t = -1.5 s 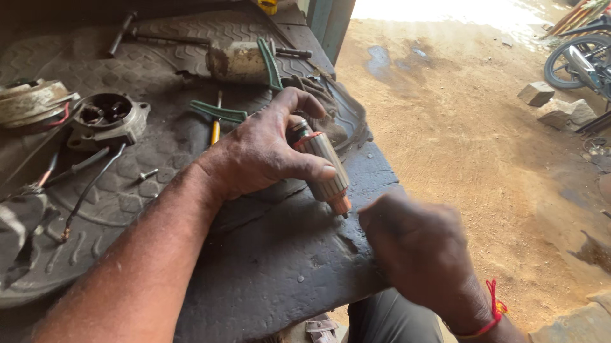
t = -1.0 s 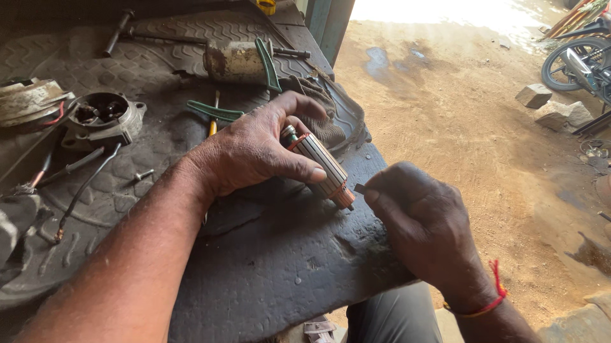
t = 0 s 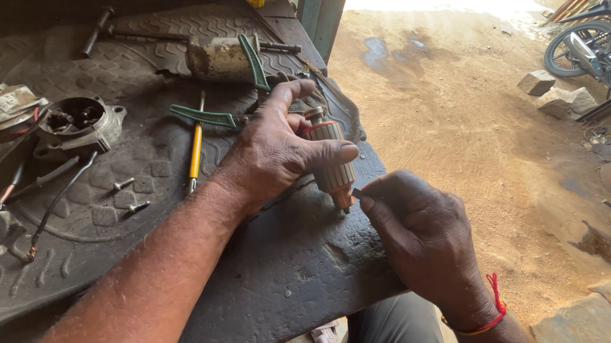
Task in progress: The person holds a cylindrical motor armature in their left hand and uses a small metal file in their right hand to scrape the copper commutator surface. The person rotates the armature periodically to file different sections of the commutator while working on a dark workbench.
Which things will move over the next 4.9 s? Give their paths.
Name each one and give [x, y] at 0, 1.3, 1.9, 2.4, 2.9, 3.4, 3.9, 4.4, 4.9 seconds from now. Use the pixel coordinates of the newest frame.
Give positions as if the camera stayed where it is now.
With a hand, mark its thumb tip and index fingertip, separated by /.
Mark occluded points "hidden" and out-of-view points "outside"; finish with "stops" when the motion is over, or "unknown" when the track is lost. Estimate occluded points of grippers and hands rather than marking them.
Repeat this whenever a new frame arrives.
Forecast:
cylindrical motor armature: [331, 160] [326, 166] [324, 162] [322, 163] [322, 163] [322, 162] [320, 164] stops
small flat metal file: [360, 194] [357, 205] [360, 194] [353, 194] [351, 194] [351, 221] [357, 196] [351, 196] [350, 196]
left hand: [350, 151]/[311, 85] [342, 151]/[306, 88] [338, 155]/[305, 85] [336, 156]/[306, 88] [335, 157]/[309, 91] [335, 152]/[306, 87] [330, 157]/[306, 87] stops
right hand: [364, 202]/[365, 199] [361, 212]/[366, 210] [366, 204]/[368, 198] [360, 201]/[363, 195] [356, 203]/[362, 197] [359, 224]/[364, 222] [362, 205]/[365, 199] [356, 205]/[361, 195] [355, 205]/[360, 198]

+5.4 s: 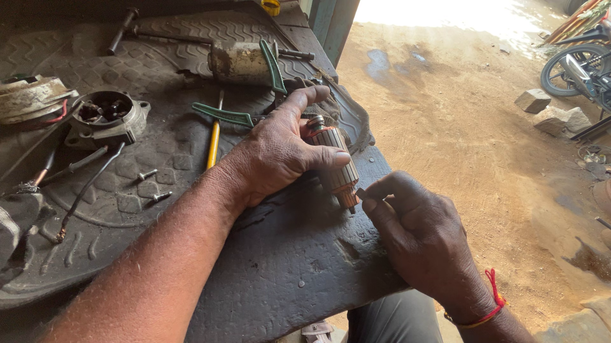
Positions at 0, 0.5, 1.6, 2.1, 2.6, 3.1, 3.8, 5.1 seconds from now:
small flat metal file: [363, 194] [363, 219] [362, 197] [360, 194] [369, 215] [363, 195] [361, 194] [364, 201]
left hand: [347, 160]/[327, 96] [345, 156]/[329, 92] [341, 164]/[328, 96] [341, 163]/[326, 97] [342, 162]/[325, 93] [342, 162]/[328, 96] [342, 163]/[328, 96] [341, 174]/[330, 99]
right hand: [367, 205]/[371, 195] [373, 223]/[376, 221] [368, 204]/[371, 199] [363, 202]/[369, 193] [377, 223]/[376, 225] [369, 202]/[372, 197] [366, 202]/[370, 196] [370, 209]/[373, 200]

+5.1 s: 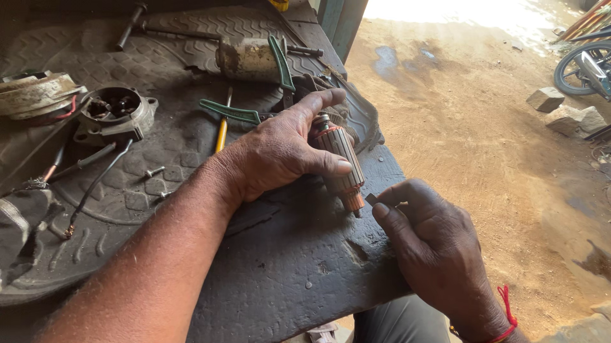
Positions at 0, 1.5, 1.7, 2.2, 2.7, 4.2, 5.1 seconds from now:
right hand: [379, 209]/[382, 200] [386, 215]/[386, 216] [379, 207]/[382, 202] [374, 210]/[379, 199] [372, 208]/[378, 201] [370, 201]/[378, 194] [370, 202]/[377, 196]

